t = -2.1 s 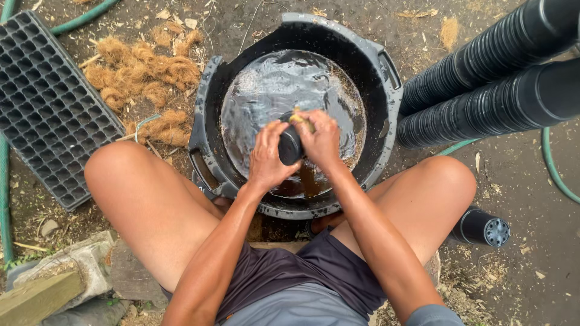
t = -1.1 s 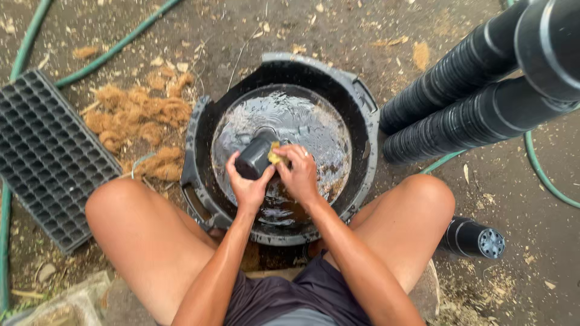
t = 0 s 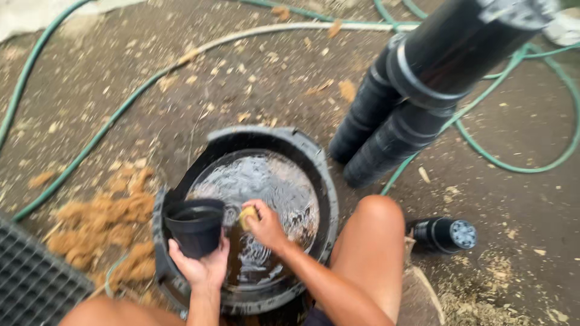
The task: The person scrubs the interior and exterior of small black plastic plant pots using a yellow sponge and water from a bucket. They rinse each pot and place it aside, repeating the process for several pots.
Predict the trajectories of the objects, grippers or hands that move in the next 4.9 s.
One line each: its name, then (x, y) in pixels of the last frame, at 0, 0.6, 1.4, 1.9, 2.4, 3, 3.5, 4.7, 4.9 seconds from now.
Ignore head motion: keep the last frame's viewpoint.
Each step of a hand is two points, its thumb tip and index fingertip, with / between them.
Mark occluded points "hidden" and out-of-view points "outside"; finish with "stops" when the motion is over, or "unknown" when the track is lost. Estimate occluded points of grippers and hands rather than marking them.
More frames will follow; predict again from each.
small black plastic plant pot: (196, 226) (248, 237) (251, 240) (205, 210) (208, 224) (229, 215) (207, 218) (219, 222) (229, 227)
yellow sponge: (247, 216) (264, 227) (252, 209) (243, 234) (261, 258) (247, 239) (232, 220) (246, 223) (253, 224)
left hand: (170, 239)/(195, 218) (241, 248)/(233, 228) (232, 239)/(234, 227) (174, 227)/(183, 213) (182, 239)/(193, 225) (210, 234)/(219, 220) (183, 236)/(196, 225) (195, 232)/(183, 226) (215, 233)/(195, 221)
right hand: (249, 216)/(246, 204) (259, 215)/(261, 217) (248, 213)/(247, 212) (243, 225)/(239, 225) (256, 259)/(257, 260) (246, 204)/(251, 207) (232, 224)/(236, 224) (242, 217)/(235, 213) (246, 214)/(242, 218)

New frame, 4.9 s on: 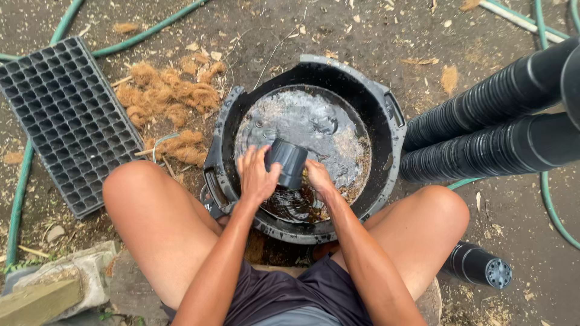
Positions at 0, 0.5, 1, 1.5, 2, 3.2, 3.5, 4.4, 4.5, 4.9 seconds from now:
small black plastic plant pot: (286, 164) (263, 170) (271, 182) (280, 173) (277, 175) (283, 176) (280, 174) (288, 171) (285, 174) (274, 166)
yellow sponge: (305, 172) (291, 185) (280, 171) (277, 155) (277, 157) (287, 152) (281, 157) (301, 154) (292, 159) (292, 166)
left hand: (276, 164)/(262, 145) (278, 181)/(243, 149) (288, 184)/(254, 158) (294, 184)/(267, 152) (291, 178)/(264, 153) (289, 191)/(272, 153) (289, 190)/(273, 152) (294, 190)/(277, 152) (292, 191)/(279, 153) (281, 184)/(263, 147)
right hand: (305, 160)/(297, 162) (291, 185)/(295, 182) (282, 170)/(284, 167) (277, 165)/(281, 158) (278, 166)/(282, 158) (288, 157)/(289, 153) (284, 162)/(285, 158) (294, 153)/(295, 150) (291, 158)/(291, 152) (291, 168)/(291, 163)

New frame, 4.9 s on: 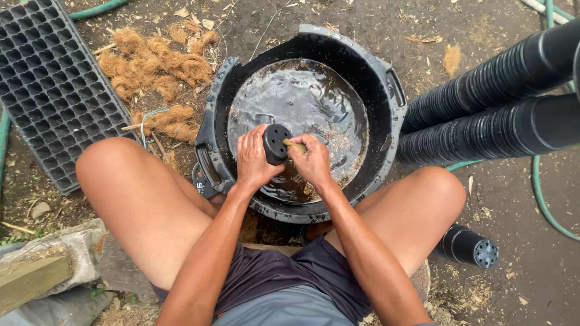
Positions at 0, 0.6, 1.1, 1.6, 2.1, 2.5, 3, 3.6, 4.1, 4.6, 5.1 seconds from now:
small black plastic plant pot: (275, 145) (250, 129) (250, 130) (285, 151) (283, 149) (292, 153) (291, 158) (291, 158) (286, 155) (279, 147) (280, 151)
yellow sponge: (294, 145) (303, 145) (292, 169) (287, 128) (286, 145) (297, 137) hidden hidden hidden hidden (272, 172)
left hand: (282, 163)/(264, 124) (236, 122)/(240, 124) (216, 129)/(254, 134) (264, 133)/(290, 141) (263, 132)/(283, 144) (271, 136)/(288, 152) (279, 137)/(293, 155) (278, 137)/(291, 155) (277, 136)/(281, 140) (268, 135)/(272, 134) (260, 134)/(272, 133)
right hand: (292, 148)/(293, 141) (305, 139)/(301, 136) (291, 166)/(292, 165) (285, 129)/(287, 126) (284, 156)/(288, 155) (300, 143)/(301, 142) (298, 153)/(297, 150) (303, 153)/(300, 147) (300, 164)/(300, 161) (285, 164)/(286, 163) (281, 169)/(276, 166)

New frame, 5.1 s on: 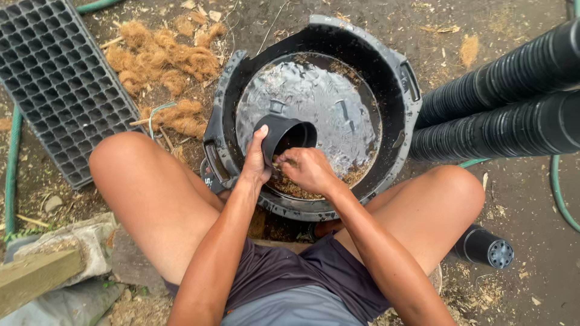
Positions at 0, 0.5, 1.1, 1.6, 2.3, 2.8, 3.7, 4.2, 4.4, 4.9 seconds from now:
small black plastic plant pot: (285, 141) (287, 143) (290, 144) (283, 149) (288, 144) (289, 147) (292, 140) (292, 139) (279, 128) (277, 126)
yellow sponge: (276, 164) (276, 150) (275, 134) hidden hidden hidden hidden (276, 148) (280, 117) (278, 127)
left hand: (264, 124)/(276, 123) (267, 125)/(286, 127) (258, 129)/(283, 127) (256, 132)/(283, 133) (260, 125)/(286, 132) (266, 128)/(282, 128) (266, 118)/(289, 132) (265, 113)/(289, 126) (248, 115)/(279, 115) (249, 115)/(280, 118)
right hand: (286, 161)/(280, 158) (296, 144)/(292, 139) (279, 131)/(274, 125) (287, 146)/(287, 140) (282, 144)/(282, 140) (281, 142)/(280, 138) (289, 140)/(287, 135) (280, 143)/(276, 139) (288, 118)/(285, 109) (280, 143)/(276, 141)

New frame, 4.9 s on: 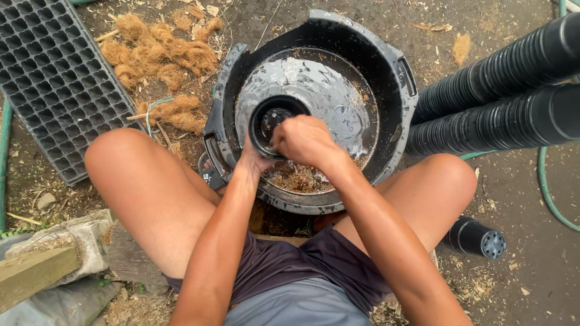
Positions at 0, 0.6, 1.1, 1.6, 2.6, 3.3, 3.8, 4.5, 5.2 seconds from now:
small black plastic plant pot: (278, 126) (290, 134) (288, 132) (293, 135) (293, 133) (274, 121) (299, 109) (308, 102) (321, 78)
yellow sponge: (281, 125) (279, 135) (275, 147) (281, 150) hidden (315, 126) (309, 140) (308, 128) (317, 126)
left hand: (251, 114)/(281, 118) (264, 114)/(292, 118) (257, 113)/(283, 116) (265, 117)/(289, 117) (268, 112)/(284, 112) (246, 107)/(266, 105) (256, 107)/(266, 116) (275, 118)/(278, 119) (298, 118)/(306, 106)
right hand: (282, 141)/(278, 139) (287, 135)/(286, 135) (287, 144)/(274, 143) (282, 145)/(278, 137) (302, 150)/(293, 144) (322, 117)/(314, 115) (312, 121)/(315, 113) (317, 119)/(308, 121) (331, 106)/(356, 71)

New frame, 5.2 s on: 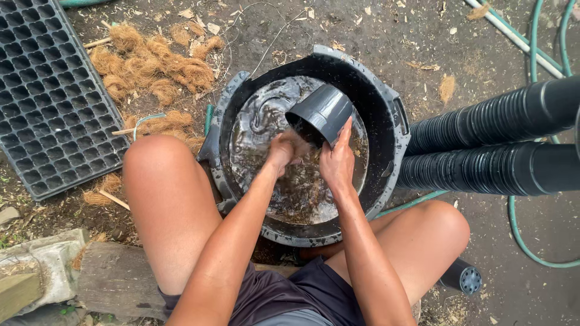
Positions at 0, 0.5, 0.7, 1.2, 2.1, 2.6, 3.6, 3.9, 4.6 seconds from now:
small black plastic plant pot: (320, 115) (326, 111) (323, 118) (280, 133) (280, 136) (301, 147) (301, 155) (299, 156) (289, 155)
yellow sponge: (310, 156) (319, 157) (323, 157) (307, 172) (290, 127) hidden hidden hidden hidden
left hand: (291, 145)/(300, 135) (288, 141)/(288, 152) (286, 130)/(287, 131) (246, 112)/(273, 115) (250, 122)/(274, 126) (275, 135)/(294, 138) (279, 133)/(294, 137) (277, 133)/(289, 136) (274, 136)/(277, 136)
right hand: (327, 141)/(354, 113) (332, 143)/(367, 111) (330, 140)/(325, 136) (298, 152)/(294, 160) (296, 134)/(290, 122) (295, 152)/(298, 144) (326, 165)/(326, 157) (307, 179)/(308, 173) (320, 167)/(319, 162)

